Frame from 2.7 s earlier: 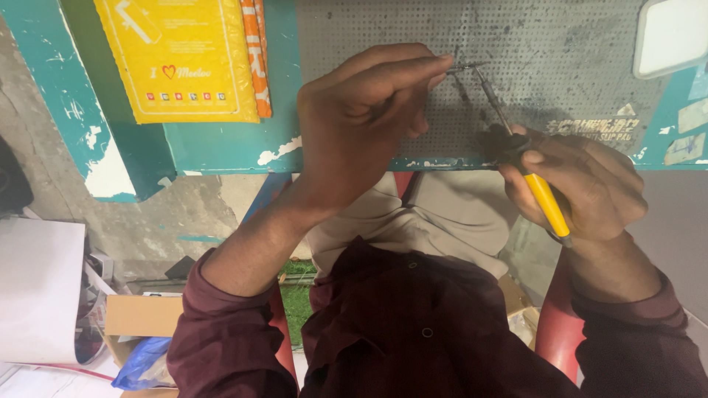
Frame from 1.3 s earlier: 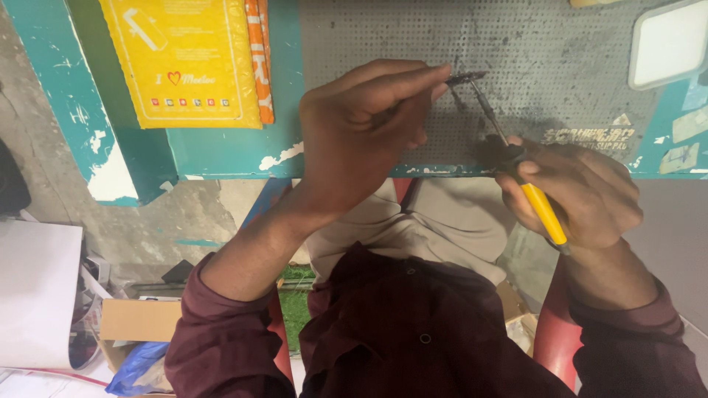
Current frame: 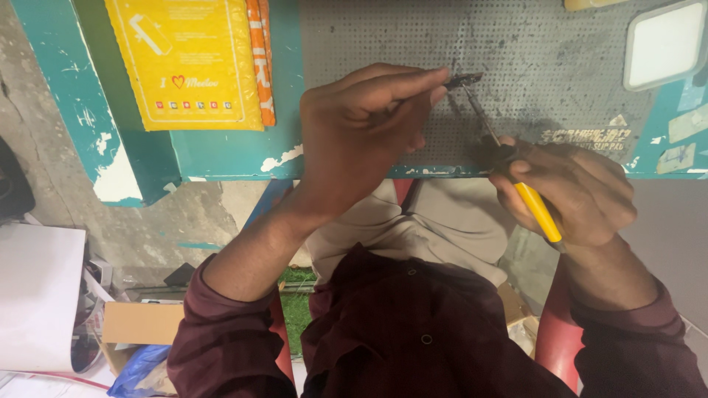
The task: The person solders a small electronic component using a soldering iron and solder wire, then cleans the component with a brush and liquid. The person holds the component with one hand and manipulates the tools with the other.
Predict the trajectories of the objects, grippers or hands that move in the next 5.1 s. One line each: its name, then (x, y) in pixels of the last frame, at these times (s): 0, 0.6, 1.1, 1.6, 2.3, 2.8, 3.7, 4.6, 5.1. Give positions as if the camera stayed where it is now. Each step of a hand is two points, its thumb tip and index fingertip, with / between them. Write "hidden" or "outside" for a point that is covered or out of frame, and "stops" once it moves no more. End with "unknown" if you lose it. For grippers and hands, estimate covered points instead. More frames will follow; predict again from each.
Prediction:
yellow-handled soldering iron: (509, 166) (509, 166) (509, 166) (540, 164) (543, 134) (528, 136) (527, 134) (526, 137) (547, 135)
small black circuit board: (464, 81) (464, 79) (462, 78) (455, 73) (447, 55) (460, 44) stops
left hand: (432, 96)/(444, 76) (434, 98)/(446, 74) (432, 98)/(443, 74) (425, 89)/(428, 68) (422, 75)/(424, 48) (431, 65)/(438, 44) (435, 72)/(445, 50) (438, 72)/(445, 56) (440, 73)/(448, 45)
right hand: (494, 170)/(520, 164) (494, 168)/(518, 166) (491, 171)/(518, 163) (529, 166)/(561, 158) (532, 139)/(567, 129) (512, 144)/(543, 132) (508, 144)/(538, 131) (511, 144)/(541, 134) (529, 146)/(568, 121)

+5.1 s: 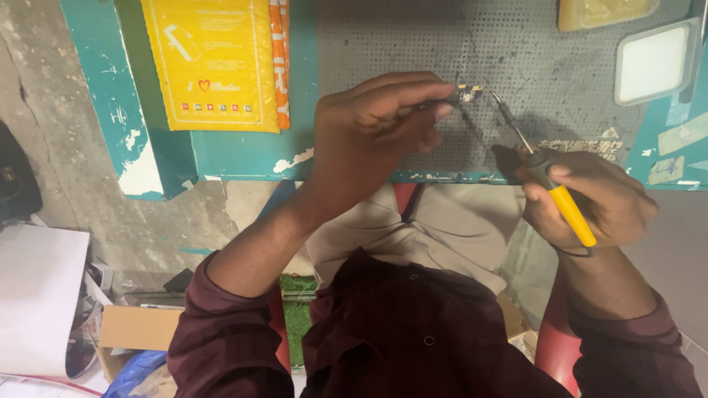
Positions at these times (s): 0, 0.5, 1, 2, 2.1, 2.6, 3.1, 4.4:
yellow-handled soldering iron: (543, 174) (526, 175) (520, 173) stops
right hand: (526, 183)/(564, 161) (510, 185)/(542, 171) (503, 182)/(531, 170) stops

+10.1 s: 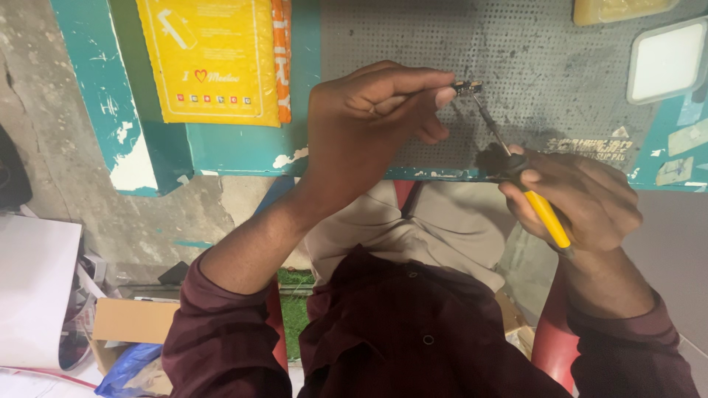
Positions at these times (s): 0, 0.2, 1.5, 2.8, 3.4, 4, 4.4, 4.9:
yellow-handled soldering iron: (518, 174) (518, 173) (532, 161) (516, 161) stops
small black circuit board: (467, 87) (466, 86) (451, 56) (476, 68) stops
left hand: (444, 99)/(450, 79) (443, 97)/(449, 76) (430, 71)/(439, 46) (447, 89)/(457, 58) stops
right hand: (502, 181)/(529, 174) (500, 182)/(529, 175) (510, 164)/(554, 153) (500, 165)/(533, 158) (500, 161)/(529, 153) (500, 164)/(532, 156) stops

